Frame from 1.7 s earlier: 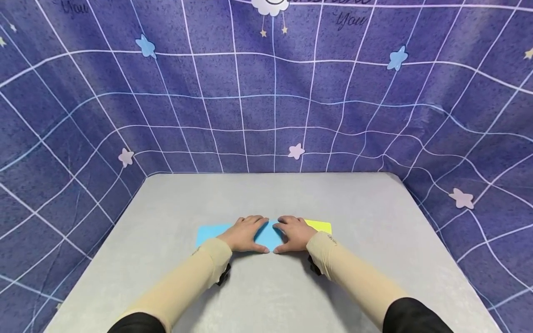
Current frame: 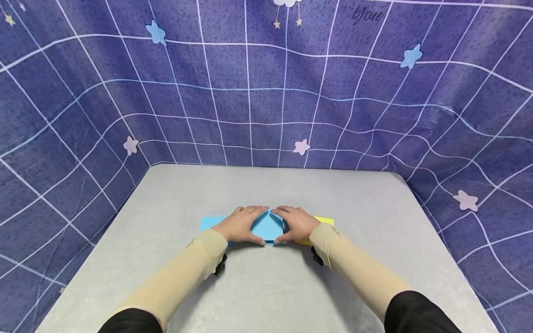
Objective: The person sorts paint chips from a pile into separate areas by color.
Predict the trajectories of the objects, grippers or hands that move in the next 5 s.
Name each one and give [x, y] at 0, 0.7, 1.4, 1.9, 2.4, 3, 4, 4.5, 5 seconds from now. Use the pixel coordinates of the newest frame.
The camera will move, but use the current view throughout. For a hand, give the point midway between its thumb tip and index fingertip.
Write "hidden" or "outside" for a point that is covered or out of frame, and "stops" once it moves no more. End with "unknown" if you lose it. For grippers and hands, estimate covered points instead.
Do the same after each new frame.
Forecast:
blue square paint chip: [269, 227] [264, 229] [239, 228] [231, 229] [225, 232] [219, 229] stops
right hand: [267, 226] [262, 229] [238, 229] [227, 229] [222, 234] [243, 228] [265, 233] stops

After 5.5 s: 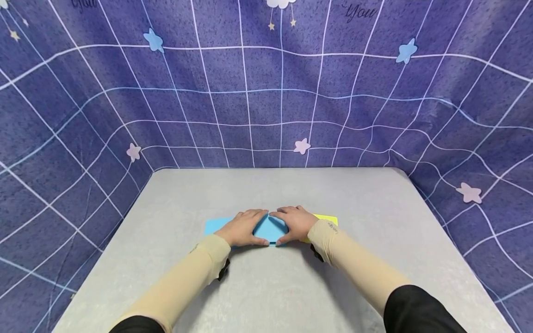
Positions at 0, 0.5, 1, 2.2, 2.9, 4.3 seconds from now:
blue square paint chip: [272, 228] [266, 228] [255, 229] [223, 236] [221, 232] [221, 232]
left hand: [264, 226] [258, 227] [248, 227] [220, 236] [240, 230] [269, 229]
right hand: [267, 229] [262, 229] [253, 231] [224, 239] [250, 232] [271, 231]

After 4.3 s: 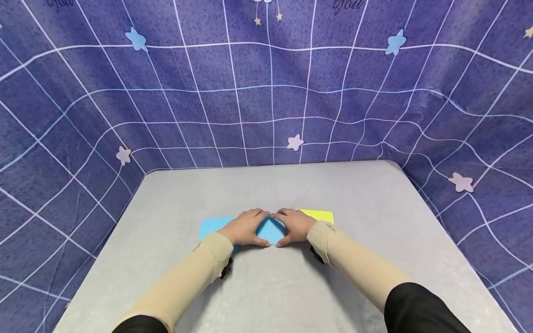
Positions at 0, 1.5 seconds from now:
blue square paint chip: [271, 229] [247, 231]
left hand: [264, 227] [241, 230]
right hand: [266, 230] [245, 232]

